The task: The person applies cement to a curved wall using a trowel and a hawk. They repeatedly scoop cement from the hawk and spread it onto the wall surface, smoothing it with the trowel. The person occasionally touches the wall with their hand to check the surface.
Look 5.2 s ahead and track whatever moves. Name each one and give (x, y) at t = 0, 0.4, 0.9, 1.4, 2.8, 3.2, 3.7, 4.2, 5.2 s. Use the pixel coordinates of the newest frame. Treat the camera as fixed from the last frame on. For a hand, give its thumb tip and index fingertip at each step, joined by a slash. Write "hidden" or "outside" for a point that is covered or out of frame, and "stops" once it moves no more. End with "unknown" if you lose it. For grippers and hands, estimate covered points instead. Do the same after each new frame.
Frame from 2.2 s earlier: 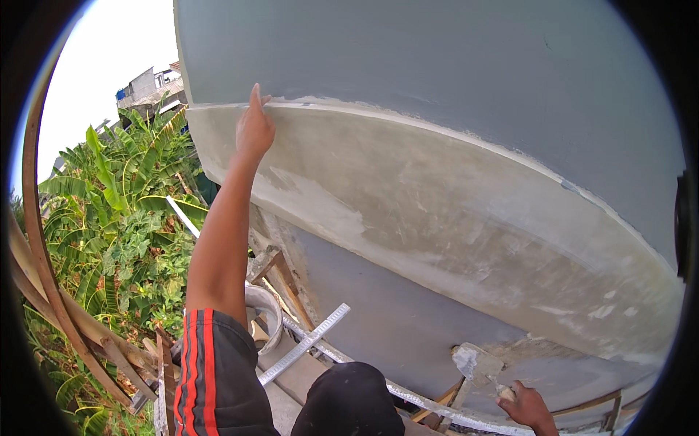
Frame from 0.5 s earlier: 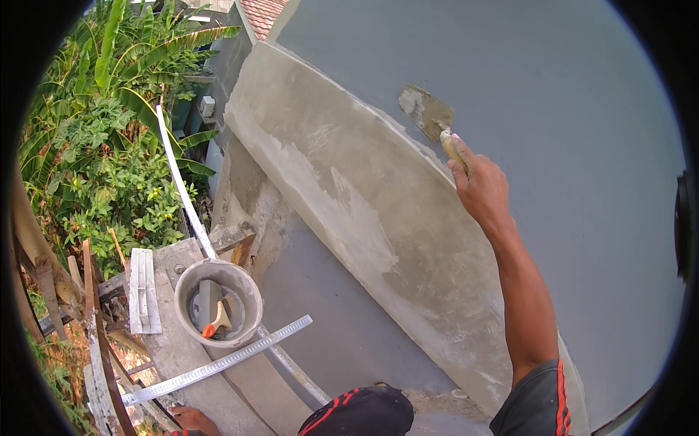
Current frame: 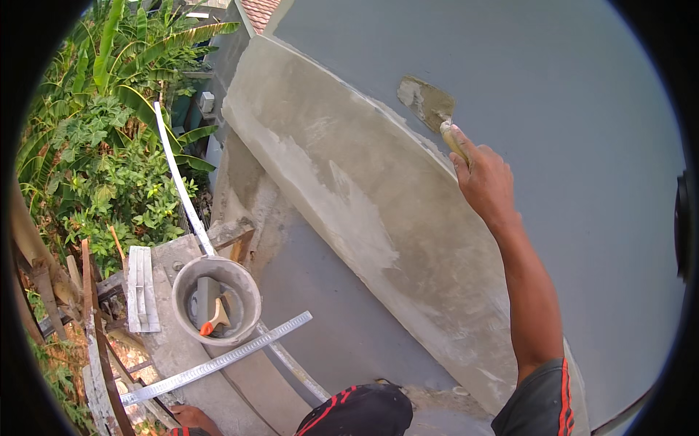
steel trowel with wooden handle: (439, 117) (434, 121) (439, 114) (442, 116) (436, 119) (447, 111) (435, 115) (425, 131) (430, 384)
left hand: (184, 400)/(176, 397) (181, 400)/(174, 398) (180, 400)/(173, 398) (181, 401)/(173, 399) (181, 402)/(172, 401) (180, 401)/(172, 400) (181, 401)/(173, 401) (179, 395)/(170, 394) (305, 332)/(302, 344)
right hand: (456, 157)/(455, 129) (453, 158)/(451, 130) (454, 157)/(450, 128) (458, 157)/(453, 127) (459, 150)/(460, 126) (460, 152)/(460, 126) (459, 152)/(454, 123) (453, 182)/(448, 148) (436, 419)/(440, 404)

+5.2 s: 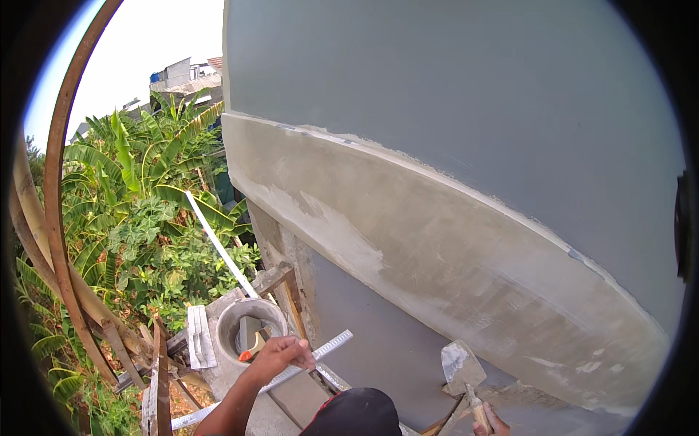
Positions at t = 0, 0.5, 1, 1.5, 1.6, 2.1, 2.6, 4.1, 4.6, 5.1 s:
steel trowel with wooden handle: (469, 385) (474, 392) (476, 390) (474, 391) (474, 391) (472, 392) (470, 395) outside outside outside
left hand: (305, 346)/(309, 358) (305, 130)/(305, 115) (303, 131)/(307, 113) (301, 132)/(307, 117) (303, 131)/(308, 116) (301, 129)/(307, 119) (298, 119)/(297, 123) unknown
right hand: (476, 425)/(484, 407) (479, 435)/(489, 418) (480, 435)/(491, 417) (480, 435)/(489, 418) (480, 434)/(489, 417) (479, 435)/(489, 417) outside/(483, 424) outside outside outside

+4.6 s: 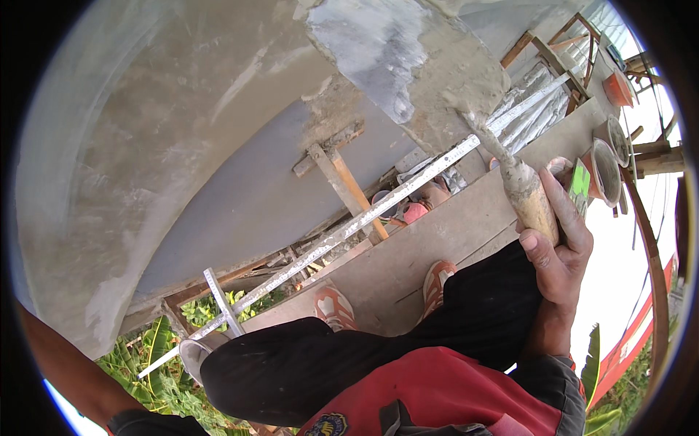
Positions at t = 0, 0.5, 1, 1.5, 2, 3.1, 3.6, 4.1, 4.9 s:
steel trowel with wooden handle: (459, 109) (436, 114) (446, 103) (441, 112) (403, 116) (372, 214) (336, 237) (346, 221) (340, 219)
right hand: (517, 242)/(535, 171) (502, 228)/(510, 166) (509, 207)/(511, 152) (503, 216)/(507, 159) (467, 226)/(460, 152) (426, 316)/(419, 226) (414, 327)/(397, 245) (414, 318)/(401, 235) (398, 306)/(389, 223)

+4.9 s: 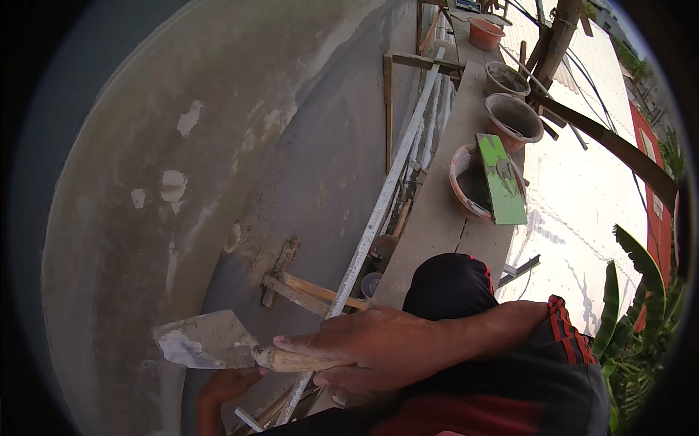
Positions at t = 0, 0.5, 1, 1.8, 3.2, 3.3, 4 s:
steel trowel with wooden handle: (245, 347) (248, 349) (248, 348) (255, 373) (250, 377) (250, 375) (257, 363)
left hand: (266, 373)/(260, 362) (264, 376)/(260, 362) (268, 376)/(262, 360) (265, 385)/(254, 359) (257, 384)/(257, 363) (256, 385)/(259, 364) (262, 377)/(264, 360)
right hand: (323, 384)/(277, 335) (332, 388)/(286, 340) (332, 384)/(286, 340) (352, 398)/(298, 359) (342, 401)/(291, 360) (340, 402)/(289, 362) (334, 394)/(294, 355)

